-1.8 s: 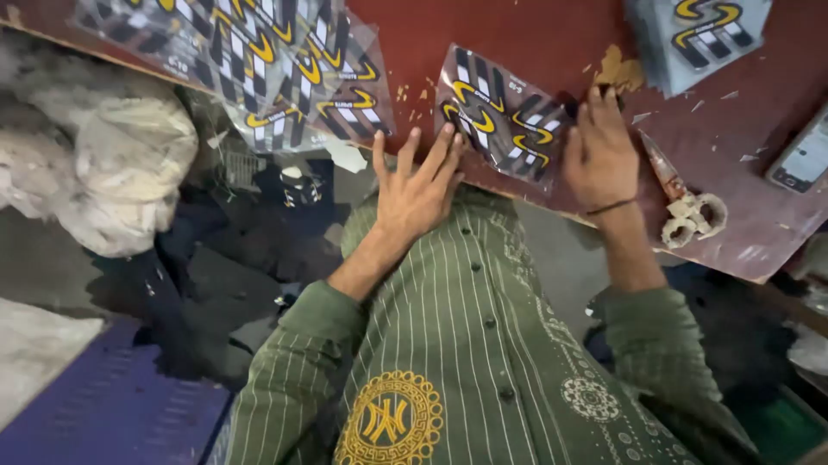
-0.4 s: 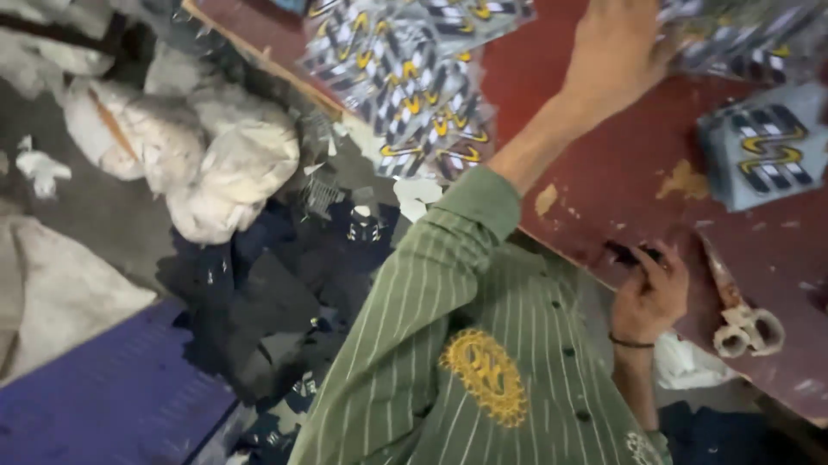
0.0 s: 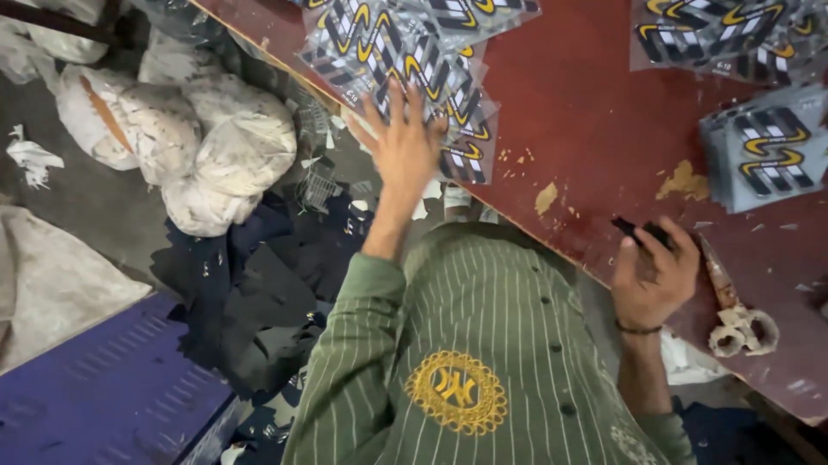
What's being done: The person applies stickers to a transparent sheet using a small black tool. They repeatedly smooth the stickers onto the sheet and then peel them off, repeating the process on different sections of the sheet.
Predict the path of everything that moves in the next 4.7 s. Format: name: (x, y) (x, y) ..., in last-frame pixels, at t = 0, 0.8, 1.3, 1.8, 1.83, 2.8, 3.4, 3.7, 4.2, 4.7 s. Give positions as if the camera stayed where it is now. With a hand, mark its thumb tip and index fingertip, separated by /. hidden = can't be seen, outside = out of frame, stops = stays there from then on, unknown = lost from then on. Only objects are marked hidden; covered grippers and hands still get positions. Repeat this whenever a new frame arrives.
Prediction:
small black wiping tool: (644, 232) (669, 212) hidden hidden hidden (608, 199) (659, 222) (641, 214) (647, 189) (686, 153)
clear sheet with striped stickers: (420, 80) (603, 166) (612, 168) (607, 168) (609, 167) (596, 165) outside outside hidden hidden
left hand: (452, 121)/(412, 82) (551, 215)/(541, 180) (536, 223)/(549, 192) (529, 226)/(543, 196) (530, 226)/(543, 195) (544, 145)/(559, 102) outside (548, 84)/(523, 33) (578, 161)/(578, 124) (550, 224)/(557, 184)
right hand: (630, 238)/(642, 229) (671, 232)/(683, 202) (578, 226)/(588, 194) (602, 168)/(618, 130) (609, 163)/(631, 129) (632, 223)/(629, 205) (676, 241)/(685, 223) (660, 235)/(665, 216) (659, 201)/(666, 189) (622, 204)/(642, 180)

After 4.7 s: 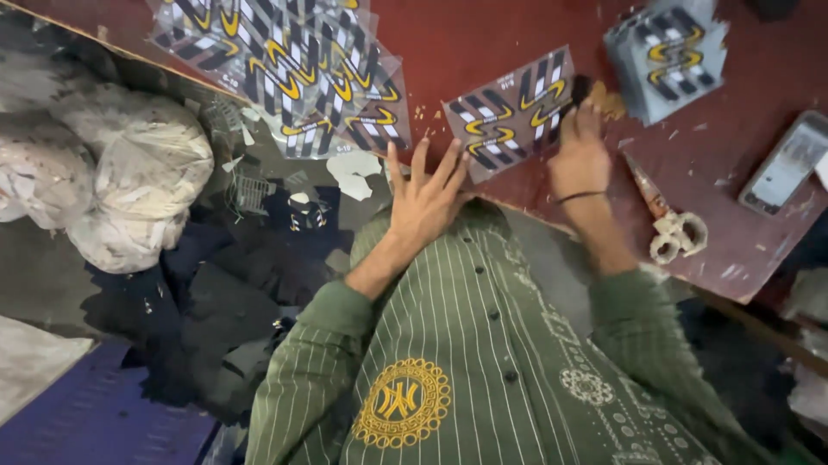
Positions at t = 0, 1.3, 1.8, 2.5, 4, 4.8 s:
small black wiping tool: (580, 90) (574, 81) (477, 161) (557, 206) (561, 179) (497, 162)
clear sheet with striped stickers: (512, 114) (515, 102) (516, 111) outside hidden hidden
clear sheet with striped stickers: hidden hidden hidden hidden (540, 124) (508, 137)
clear sheet with striped stickers: hidden hidden hidden hidden (476, 81) (442, 40)
left hand: (472, 196)/(467, 156) (465, 188)/(468, 150) (458, 167)/(463, 142) outside (470, 134)/(466, 87) (484, 172)/(481, 131)
right hand: (536, 156)/(548, 128) (564, 125)/(561, 110) (505, 189)/(493, 170) (582, 208)/(576, 205) (580, 184)/(587, 170) (510, 186)/(505, 163)

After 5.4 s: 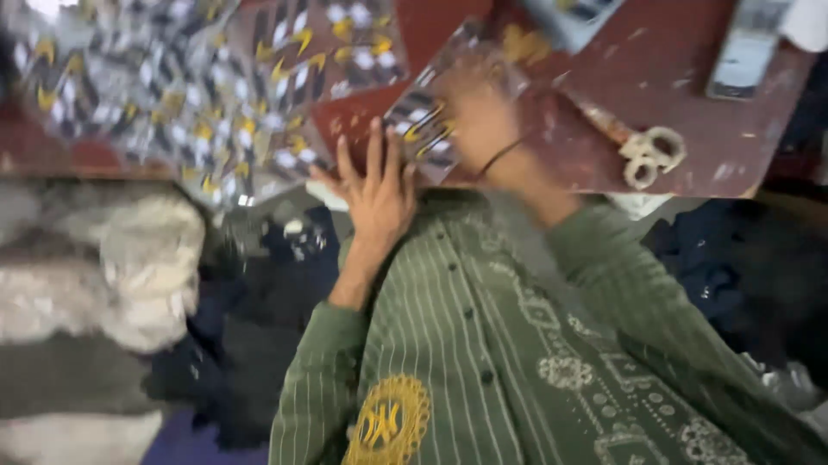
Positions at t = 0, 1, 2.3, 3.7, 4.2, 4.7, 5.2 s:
small black wiping tool: hidden (447, 141) (398, 148) hidden hidden (469, 196) (483, 143)
clear sheet with striped stickers: (323, 49) (323, 49) (405, 111) (410, 119) outside hidden hidden
clear sheet with striped stickers: (259, 158) (259, 158) (259, 158) (259, 158) (259, 158) (326, 163) (392, 131)
left hand: (411, 164)/(394, 129) (394, 153)/(383, 122) (375, 169)/(339, 138) (378, 161)/(340, 137) outside (399, 177)/(355, 146) (357, 174)/(321, 139)
right hand: (426, 168)/(410, 135) (458, 180)/(444, 161) (414, 188)/(401, 155) (464, 157)/(454, 139) (485, 195)/(475, 194) (479, 186)/(470, 186) (504, 146)/(494, 137)

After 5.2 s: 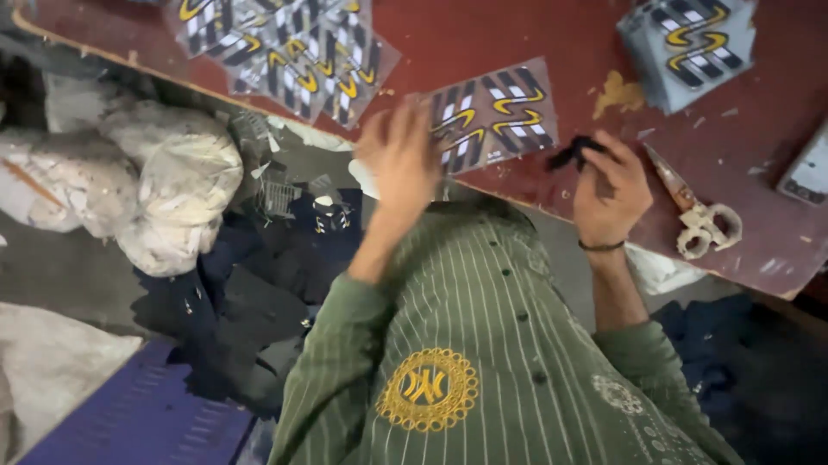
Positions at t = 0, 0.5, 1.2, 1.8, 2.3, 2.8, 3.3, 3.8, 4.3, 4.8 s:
small black wiping tool: (576, 152) (541, 116) (499, 72) (603, 162) (602, 185) (591, 134) (544, 113) (506, 113) (474, 112) (609, 92)
clear sheet with striped stickers: (489, 119) (520, 121) (529, 112) (521, 119) outside outside hidden hidden hidden hidden
clear sheet with striped stickers: (326, 71) (326, 71) (326, 71) (326, 71) (326, 71) (471, 120) (525, 110) (529, 117) (520, 120) (519, 124)
left hand: (442, 146)/(426, 102) (471, 160)/(451, 121) (470, 157)/(458, 118) (471, 131)/(458, 99) (484, 6)/outside (500, 155)/(506, 115) (476, 177)/(462, 144) (469, 192)/(471, 160) (473, 196)/(464, 172) (471, 197)/(467, 163)
right hand: (593, 162)/(589, 149) (548, 161)/(558, 125) (487, 137)/(472, 113) (622, 193)/(617, 181) (626, 201)/(617, 195) (604, 143)/(617, 133) (549, 132)/(545, 110) (492, 179)/(484, 144) (482, 166)/(485, 115) (573, 152)/(572, 116)

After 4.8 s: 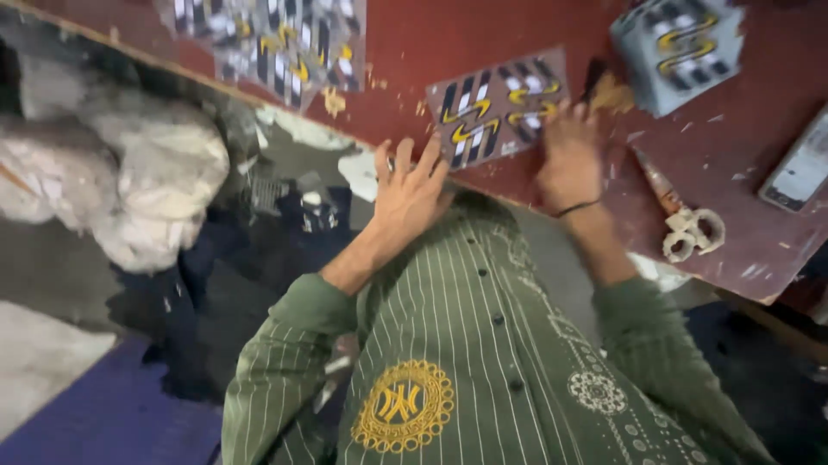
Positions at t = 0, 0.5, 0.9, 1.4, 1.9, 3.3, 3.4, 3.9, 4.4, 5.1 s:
small black wiping tool: (591, 80) (478, 135) (546, 166) (552, 195) (540, 157) hidden hidden hidden (515, 91) hidden
clear sheet with striped stickers: (499, 110) (488, 114) (522, 61) outside hidden hidden hidden hidden hidden hidden
loose pile of sticker sheets: (272, 39) (272, 39) (272, 39) (234, 10) (393, 90) (415, 75) (424, 78) (415, 93) (422, 97) (406, 100)
clear sheet with striped stickers: hidden hidden hidden hidden (447, 61) (459, 62) (467, 67) outside hidden hidden
clear sheet with striped stickers: hidden hidden hidden hidden outside outside outside outside outside (412, 3)
left hand: (449, 186)/(445, 151) (439, 119)/(431, 71) (492, 24)/outside outside (443, 113)/(379, 71) (433, 141)/(403, 99) (446, 135)/(407, 93) outside (464, 148)/(454, 99) (440, 95)/outside
right hand: (553, 141)/(553, 104) (489, 191)/(475, 171) (572, 189)/(566, 180) (580, 214)/(575, 209) (569, 169)/(573, 151) (509, 112)/(505, 77) (531, 101)/(530, 72) (537, 157)/(534, 144) (528, 100)/(523, 84) outside

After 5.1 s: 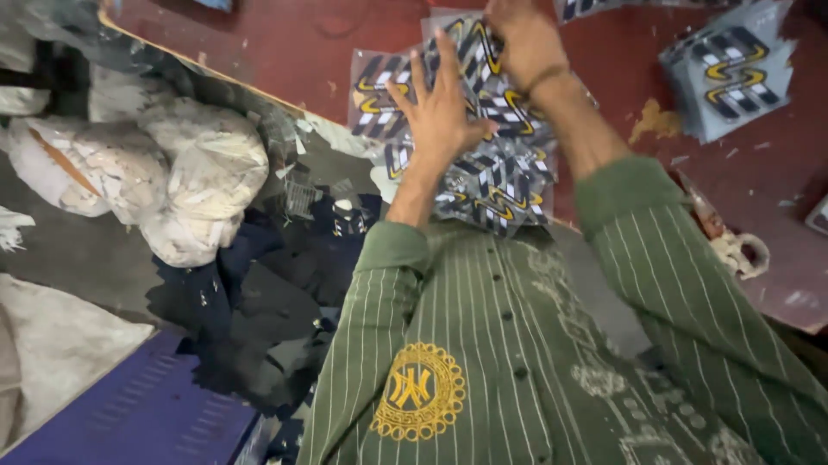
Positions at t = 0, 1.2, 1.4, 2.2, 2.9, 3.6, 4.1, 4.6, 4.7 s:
small black wiping tool: hidden (478, 99) (460, 51) (605, 212) (643, 218) (631, 201) (639, 199) (613, 146) hidden
loose pile of sticker sheets: (466, 129) (464, 121) (464, 119) (477, 135) (477, 135) (457, 105) (475, 125) (472, 116) (473, 118)
clear sheet with striped stickers: hidden hidden hidden hidden hidden (511, 128) (564, 150) (572, 134) (575, 135)
left hand: (496, 125)/(439, 29) (483, 117)/(425, 21) (489, 119)/(424, 20) (486, 66)/(468, 16) outside (509, 99)/(500, 74) (526, 144)/(541, 108) (526, 187)/(491, 139) (527, 188)/(492, 139)
right hand: (497, 43)/(479, 8) (494, 119)/(480, 89) (476, 86)/(455, 50) (606, 215)/(606, 202) (643, 218)/(657, 213) (623, 206)/(638, 188) (636, 208)/(650, 195) (611, 160)/(609, 142) (585, 176)/(584, 162)

